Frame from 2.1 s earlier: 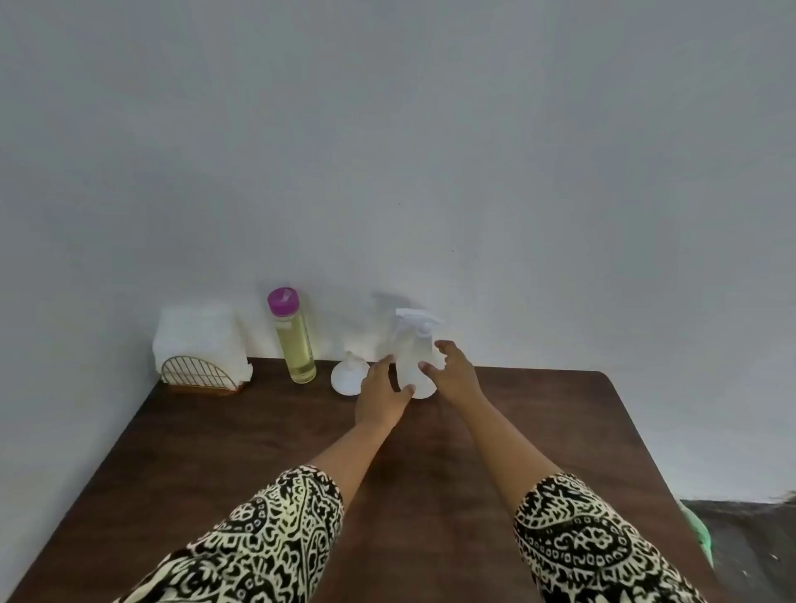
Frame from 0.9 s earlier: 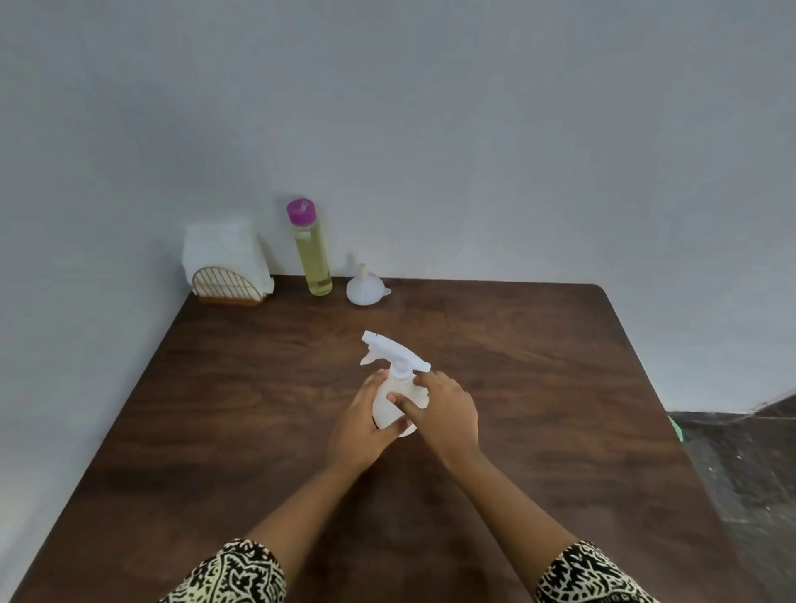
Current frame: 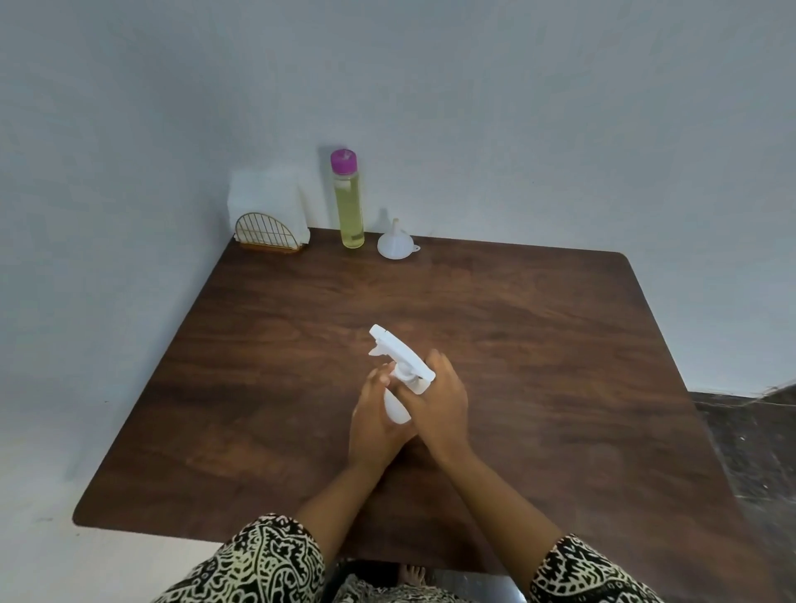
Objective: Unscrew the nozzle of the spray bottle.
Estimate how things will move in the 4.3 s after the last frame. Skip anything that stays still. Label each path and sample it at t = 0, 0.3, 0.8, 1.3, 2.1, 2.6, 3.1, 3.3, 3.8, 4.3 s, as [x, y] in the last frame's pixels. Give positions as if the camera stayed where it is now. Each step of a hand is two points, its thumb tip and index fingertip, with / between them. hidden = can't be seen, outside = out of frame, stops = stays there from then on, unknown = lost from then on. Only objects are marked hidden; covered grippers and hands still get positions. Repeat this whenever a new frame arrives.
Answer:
white trigger nozzle with tube: [402, 356] [400, 354] [401, 357] [401, 359] [402, 359] [398, 359] [400, 359] [396, 360] [398, 344] [398, 292]
right hand: [386, 373]/[423, 385] [391, 373]/[417, 387] [400, 386]/[400, 356] [381, 387]/[388, 366] [395, 390]/[412, 369] [390, 383]/[410, 368] [388, 382]/[412, 365] [401, 392]/[400, 358] [394, 375]/[405, 360] [397, 333]/[406, 309]

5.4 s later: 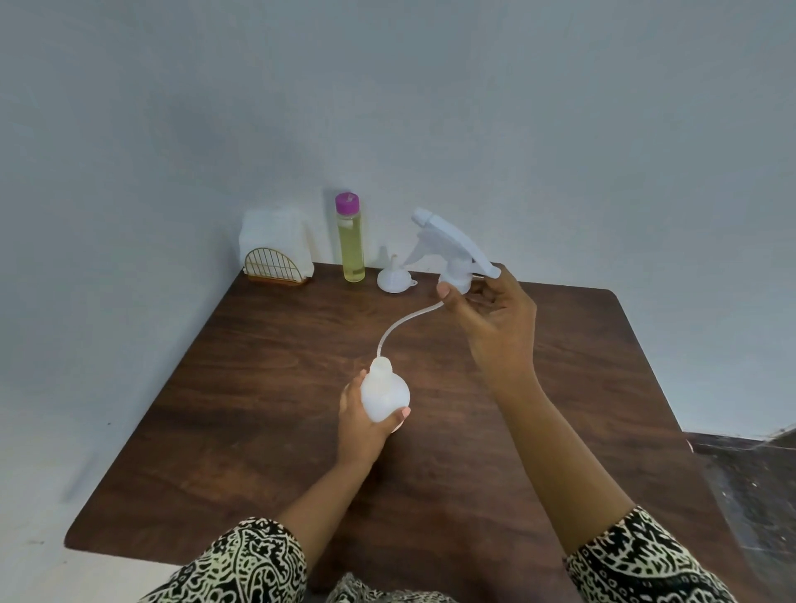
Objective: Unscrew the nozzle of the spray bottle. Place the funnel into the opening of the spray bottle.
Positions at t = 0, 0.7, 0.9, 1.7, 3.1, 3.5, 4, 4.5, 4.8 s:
white trigger nozzle with tube: [450, 247] [457, 228] [461, 201] [533, 307] [497, 387] [495, 386] [483, 389] stops
left hand: [406, 412]/[365, 373] [377, 339]/[383, 338] [379, 322]/[385, 320] [483, 437]/[481, 441] [495, 500]/[496, 508] [477, 487]/[479, 499] [310, 425]/[315, 414] [330, 364]/[320, 347] [330, 367]/[320, 351]
right hand: [439, 285]/[455, 269] [448, 263]/[462, 249] [451, 238]/[465, 223] [529, 327]/[530, 325] [494, 399]/[507, 400] [494, 402]/[508, 404] [444, 349]/[460, 349] [385, 261]/[391, 242] [388, 264]/[393, 252]

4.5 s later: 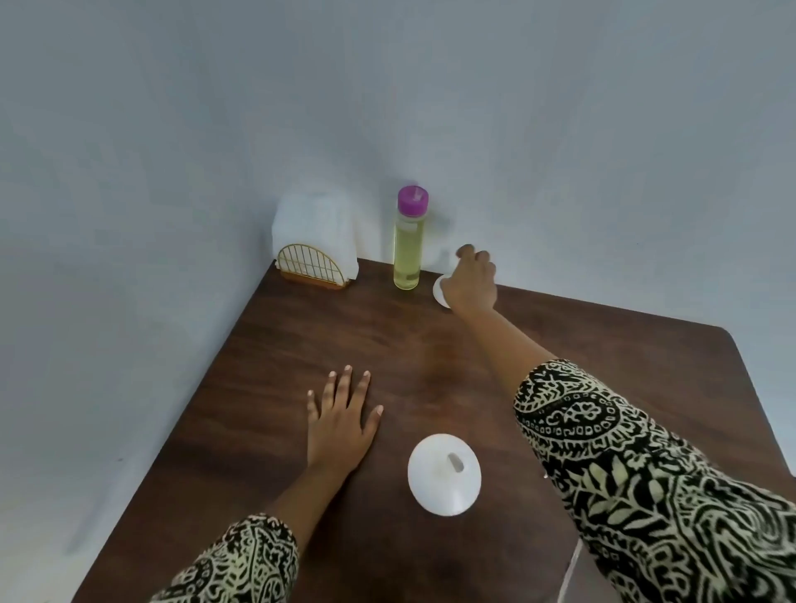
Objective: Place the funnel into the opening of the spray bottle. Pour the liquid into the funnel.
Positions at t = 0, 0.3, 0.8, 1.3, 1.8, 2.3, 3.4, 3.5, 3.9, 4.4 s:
white plastic funnel: [445, 290] [451, 290] [440, 306] [433, 385] [460, 413] [458, 428] [457, 453] stops
left hand: [378, 408]/[364, 378] [376, 409]/[363, 380] [379, 400]/[364, 374] [410, 415]/[420, 414] [422, 428]/[427, 425] [415, 435]/[421, 431] [379, 433]/[349, 398] [389, 429]/[352, 386] [391, 425]/[353, 382] [393, 423]/[355, 385]
right hand: [453, 279]/[462, 254] [453, 278]/[459, 262] [468, 290]/[476, 287] [482, 424]/[489, 413] [478, 460]/[466, 443] [502, 430]/[495, 417] [474, 349]/[472, 347] [447, 316]/[455, 305] [405, 259]/[434, 231] [390, 242]/[411, 231]

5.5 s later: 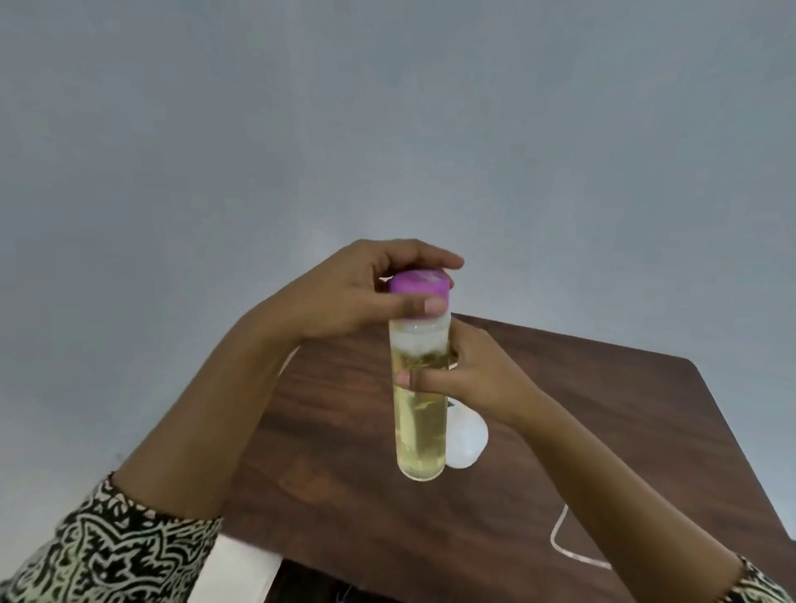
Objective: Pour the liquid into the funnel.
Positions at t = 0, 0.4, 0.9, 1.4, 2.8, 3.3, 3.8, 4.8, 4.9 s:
clear bottle of yellow liquid: [420, 393] [390, 454] [391, 449] [400, 453] [395, 449] [405, 449] [432, 439] [518, 404] [529, 400]
purple bottle cap: [419, 291] [385, 373] [377, 382] [388, 374] [387, 374] [393, 369] [375, 389] [391, 428] hidden
left hand: [446, 297]/[461, 261] [419, 362]/[384, 364] [435, 341]/[352, 361] [422, 377]/[398, 341] [399, 401]/[429, 340] [406, 395]/[420, 353] [388, 424]/[377, 375] [412, 412]/[396, 393] [418, 389]/[422, 389]
right hand: [395, 377]/[401, 347] [358, 439]/[373, 417] [350, 425]/[381, 408] [360, 431]/[385, 402] [359, 435]/[384, 412] [366, 436]/[390, 409] [398, 433]/[423, 404] [489, 416]/[501, 382] [499, 412]/[511, 378]

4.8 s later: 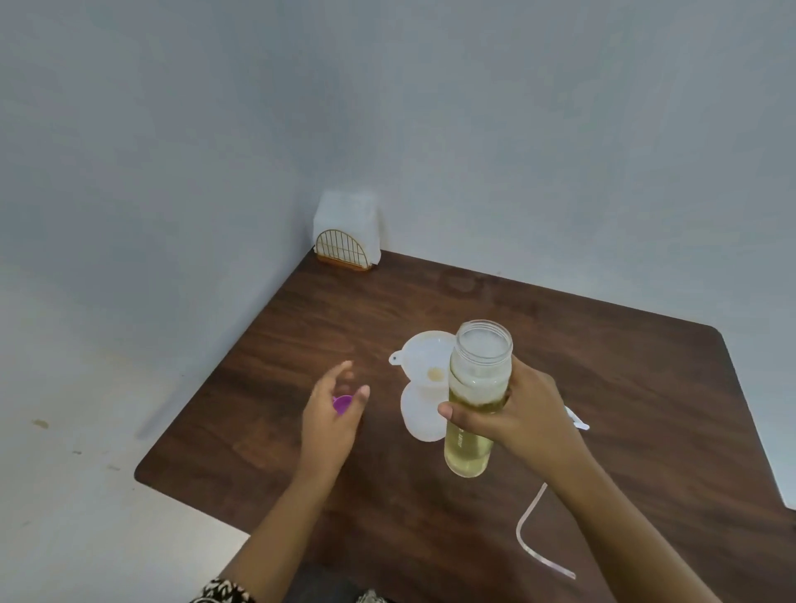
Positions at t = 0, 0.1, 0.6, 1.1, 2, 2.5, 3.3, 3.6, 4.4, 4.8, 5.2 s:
clear bottle of yellow liquid: [475, 399] [490, 395] [522, 399] [520, 404] [525, 405] [528, 404] stops
left hand: [368, 387]/[353, 363] [372, 363]/[378, 363] [407, 356]/[406, 363] [406, 359]/[406, 364] [406, 363]/[408, 364] stops
right hand: [440, 410]/[457, 369] [452, 406]/[471, 365] [489, 407]/[509, 376] [493, 413]/[515, 383] [500, 413]/[513, 377] [503, 414]/[510, 376] [501, 412]/[505, 371] [501, 413]/[504, 369] [501, 414]/[502, 369] [503, 414]/[508, 374] [501, 416]/[502, 370]

